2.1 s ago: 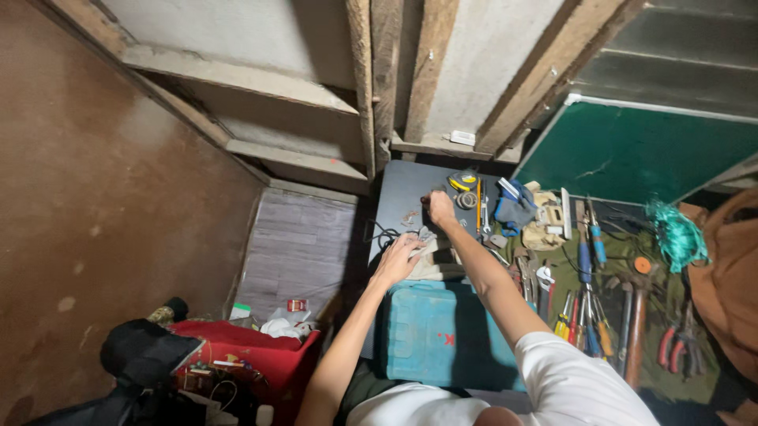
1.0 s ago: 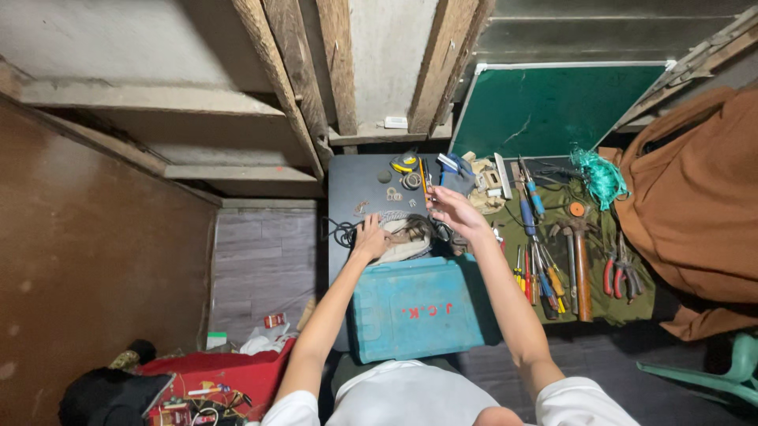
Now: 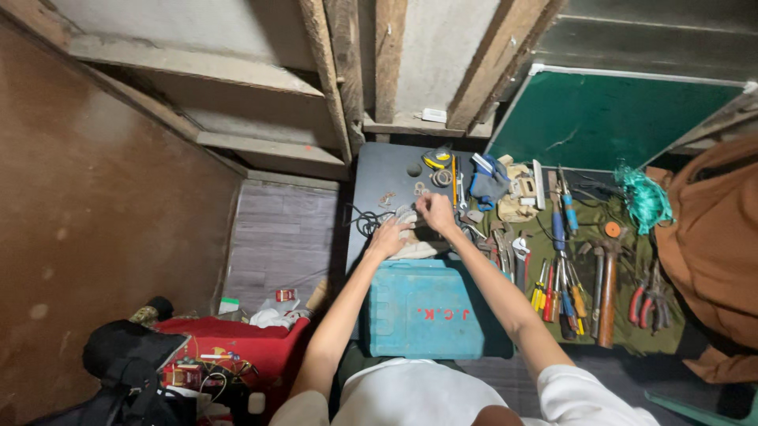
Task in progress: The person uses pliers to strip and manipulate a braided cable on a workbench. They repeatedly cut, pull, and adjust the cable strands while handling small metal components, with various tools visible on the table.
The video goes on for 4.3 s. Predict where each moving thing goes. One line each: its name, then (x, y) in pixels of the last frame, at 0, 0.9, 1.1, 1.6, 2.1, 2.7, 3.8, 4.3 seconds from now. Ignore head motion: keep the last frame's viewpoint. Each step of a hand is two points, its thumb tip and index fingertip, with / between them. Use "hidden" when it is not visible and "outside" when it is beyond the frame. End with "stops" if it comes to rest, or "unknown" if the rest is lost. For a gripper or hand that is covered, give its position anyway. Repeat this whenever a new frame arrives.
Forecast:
small metal clip: hidden (395, 193) (405, 182) (448, 186) (432, 232) hidden hidden hidden
small metal clip: hidden hidden hidden hidden hidden hidden (407, 192) (467, 185)
left hand: (407, 240)/(411, 224) (391, 235)/(393, 225) (394, 226)/(396, 218) (414, 231)/(419, 225) (398, 238)/(412, 215) (410, 232)/(414, 220) (395, 219)/(396, 209) (429, 200)/(433, 192)
right hand: (420, 205)/(418, 205) (395, 193)/(394, 191) (406, 185)/(400, 181) (455, 186)/(446, 187) (433, 233)/(432, 231) (415, 200)/(415, 198) (405, 192)/(405, 189) (478, 182)/(466, 186)

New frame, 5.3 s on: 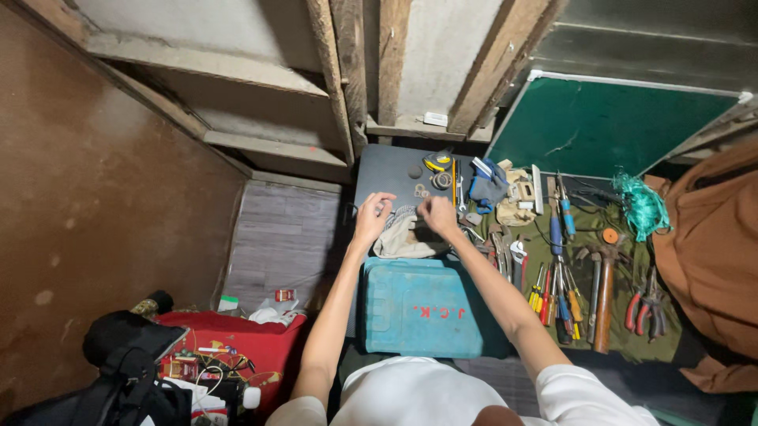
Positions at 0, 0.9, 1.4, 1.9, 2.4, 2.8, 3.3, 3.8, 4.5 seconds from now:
small metal clip: hidden (396, 199) (416, 183) (459, 185) (425, 229) hidden hidden hidden hidden
left hand: (391, 203)/(394, 197) (371, 208)/(373, 204) (395, 199)/(398, 194) (427, 193)/(430, 190) (415, 200)/(418, 194) (395, 208)/(398, 204) (383, 223)/(386, 218) (381, 214)/(383, 210) (434, 196)/(438, 192)
right hand: (420, 209)/(423, 209) (397, 202)/(399, 200) (421, 182)/(415, 184) (469, 186)/(459, 186) (425, 229)/(425, 226) (415, 199)/(415, 198) (384, 194)/(383, 188) (392, 190)/(391, 189) (469, 197)/(459, 197)

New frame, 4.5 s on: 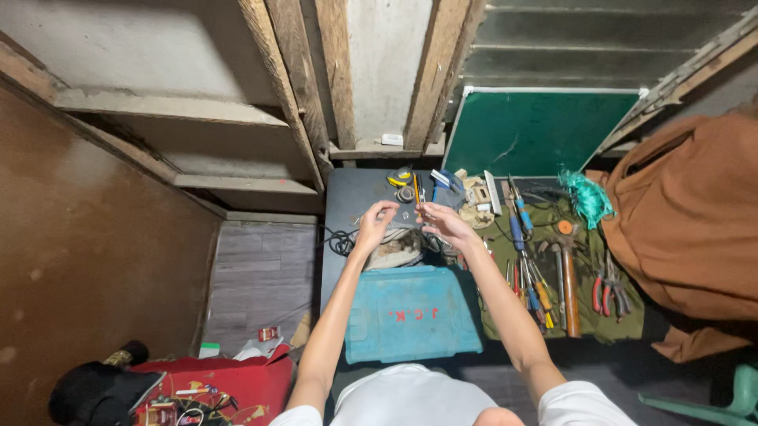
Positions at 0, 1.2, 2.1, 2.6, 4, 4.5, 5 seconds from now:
small rusty metal bracket: (347, 220) (347, 220) (384, 203) (414, 219) hidden hidden hidden
small metal hook: hidden hidden hidden hidden (352, 215) (349, 208) (385, 201)
left hand: (393, 210)/(396, 206) (342, 230)/(346, 226) (365, 209)/(369, 205) (384, 206)/(387, 202) (325, 227)/(329, 221) (333, 225)/(336, 219) (368, 208)/(373, 203)
right hand: (426, 208)/(418, 209) (357, 213)/(355, 210) (400, 192)/(393, 198) (414, 213)/(414, 218) (352, 218)/(352, 216) (344, 206)/(344, 206) (396, 196)/(387, 194)

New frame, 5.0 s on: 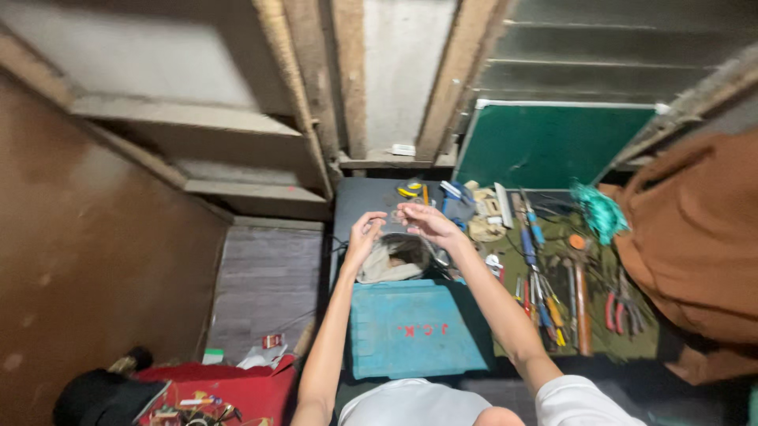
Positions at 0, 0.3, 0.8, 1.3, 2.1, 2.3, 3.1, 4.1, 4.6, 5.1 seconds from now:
small metal hook: (398, 214) (422, 222) (403, 256) hidden hidden hidden hidden hidden hidden hidden
small metal screw: hidden hidden hidden hidden (382, 208) (391, 205) (403, 248) hidden hidden hidden
left hand: (380, 221)/(385, 216) (398, 218)/(403, 212) (374, 223)/(375, 217) (374, 225)/(369, 223) (381, 207)/(382, 206) (384, 205)/(390, 203) (404, 247)/(403, 244) (376, 216)/(373, 216) (404, 204)/(413, 203) (405, 236)/(402, 236)
right hand: (409, 210)/(400, 207) (429, 220)/(421, 217) (405, 255)/(404, 255) (440, 255)/(438, 252) (450, 257)/(448, 253) (445, 256)/(443, 249) (443, 260)/(442, 254) (458, 262)/(458, 256) (450, 260)/(448, 255) (451, 264)/(449, 258)

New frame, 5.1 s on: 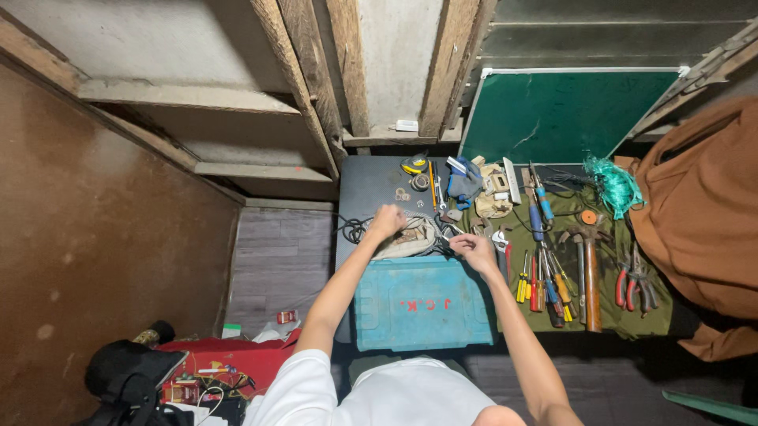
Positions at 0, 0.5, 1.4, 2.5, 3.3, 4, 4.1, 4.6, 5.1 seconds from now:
left hand: (405, 218)/(403, 218) (367, 199)/(370, 199) (382, 185)/(383, 179) (409, 237)/(402, 231) (375, 210)/(378, 206) (383, 160)/(392, 152) (386, 162)/(395, 154) (407, 219)/(407, 217) (399, 199)/(398, 199)

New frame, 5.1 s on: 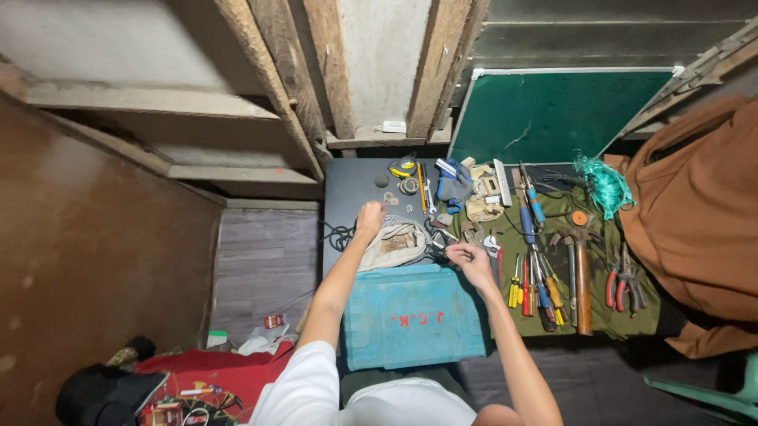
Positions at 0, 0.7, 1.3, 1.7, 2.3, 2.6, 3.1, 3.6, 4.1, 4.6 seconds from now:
flat metal ring fitting: (388, 196) (390, 199) (405, 204) (394, 222) hidden hidden hidden hidden hidden hidden
gray metal washer: hidden hidden hidden hidden hidden hidden (389, 201) (395, 189) (407, 197) (402, 239)
left hand: (385, 210)/(384, 210) (394, 204)/(393, 203) (396, 206)/(403, 196) (395, 224)/(394, 218) (379, 225)/(381, 219) (376, 220)/(377, 213) (364, 222)/(365, 217) (367, 207)/(369, 203) (382, 201)/(386, 197) (373, 208)/(376, 203)
right hand: (449, 254)/(447, 250) (459, 255)/(458, 249) (444, 249)/(440, 244) (435, 250)/(432, 245) (416, 228)/(415, 225) (392, 208)/(393, 204) (382, 206)/(382, 199) (400, 192)/(397, 189) (414, 199)/(411, 196) (403, 236)/(400, 235)

